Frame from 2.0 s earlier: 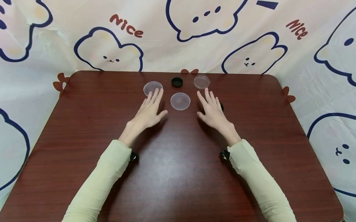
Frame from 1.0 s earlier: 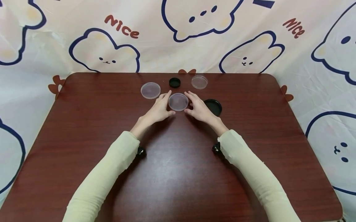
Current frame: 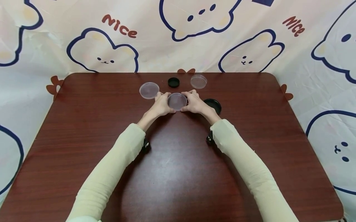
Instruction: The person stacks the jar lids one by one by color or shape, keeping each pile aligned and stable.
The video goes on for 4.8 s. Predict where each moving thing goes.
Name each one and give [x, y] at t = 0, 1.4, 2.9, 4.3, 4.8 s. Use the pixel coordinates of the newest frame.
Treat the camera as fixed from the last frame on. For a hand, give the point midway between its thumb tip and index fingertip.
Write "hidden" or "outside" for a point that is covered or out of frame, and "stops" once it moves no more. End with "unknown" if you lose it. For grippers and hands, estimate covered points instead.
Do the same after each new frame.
frosted translucent round lid: [177, 102] [178, 115] [182, 128] stops
left hand: [170, 102] [170, 116] [175, 130] [160, 114] [144, 99]
right hand: [177, 101] [179, 114] [186, 128] [178, 119] [168, 104]

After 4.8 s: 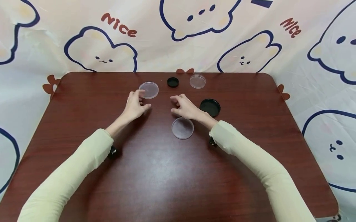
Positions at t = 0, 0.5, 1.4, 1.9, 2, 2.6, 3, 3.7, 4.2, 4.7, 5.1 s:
frosted translucent round lid: [149, 90] [149, 90] [148, 90] [148, 90] [148, 90] [152, 93] [156, 95] [161, 101] [166, 107] [173, 114] [179, 120]
left hand: [144, 98] [140, 91] [141, 91] [141, 92] [141, 92] [144, 95] [148, 97] [154, 103] [159, 109] [164, 116] [171, 122]
right hand: [167, 104] [154, 93] [150, 89] [150, 90] [150, 90] [153, 92] [156, 94] [162, 101] [168, 107] [173, 114] [180, 120]

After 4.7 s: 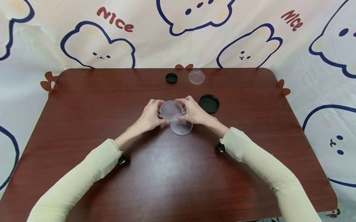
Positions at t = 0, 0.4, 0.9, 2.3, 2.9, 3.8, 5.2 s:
frosted translucent round lid: [171, 111] [177, 117] [181, 122] stops
left hand: [163, 113] [169, 118] [175, 123] [175, 123] [174, 123] [172, 121] [179, 91]
right hand: [172, 111] [179, 116] [183, 121] [183, 122] [182, 122] [182, 121] [193, 86]

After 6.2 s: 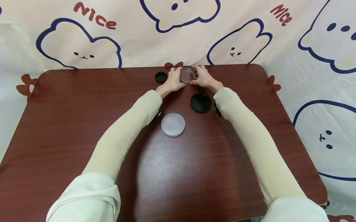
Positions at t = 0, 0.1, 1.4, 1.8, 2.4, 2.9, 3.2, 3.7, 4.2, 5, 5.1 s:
clear plastic round lid: [187, 75] [188, 76] [188, 78] [185, 82] [183, 85] [182, 88] [179, 92] [177, 99] [174, 109] [172, 120] [172, 121]
left hand: [181, 75] [181, 75] [181, 79] [179, 82] [176, 85] [176, 88] [173, 93] [171, 100] [168, 108] [164, 120] [164, 121]
right hand: [188, 74] [187, 74] [186, 79] [184, 82] [182, 85] [183, 88] [180, 92] [178, 99] [176, 108] [173, 119] [173, 120]

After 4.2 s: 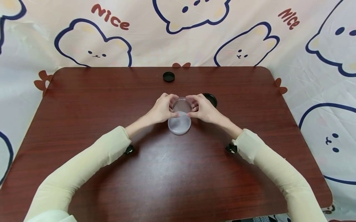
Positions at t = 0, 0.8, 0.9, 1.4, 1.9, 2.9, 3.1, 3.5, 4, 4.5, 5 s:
clear plastic round lid: [182, 107] [179, 119] [179, 119] [179, 121] stops
left hand: [175, 107] [171, 118] [172, 119] [172, 121] [172, 122] [171, 122] [171, 121] [171, 116] [180, 106] [192, 100] [199, 101]
right hand: [183, 107] [180, 117] [180, 118] [180, 120] [180, 121] [180, 121] [180, 120] [183, 117] [195, 108] [206, 102] [210, 101]

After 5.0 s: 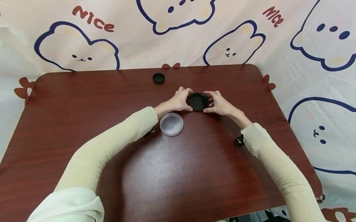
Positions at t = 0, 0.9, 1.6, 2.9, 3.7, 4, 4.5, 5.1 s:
large black round lid: [198, 102] [198, 102] [190, 100] [169, 96] stops
left hand: [190, 101] [191, 101] [183, 99] [161, 97] [159, 97] [158, 96] [154, 92] [151, 80]
right hand: [200, 101] [200, 101] [193, 99] [171, 96] [169, 96] [168, 96] [169, 90] [162, 80]

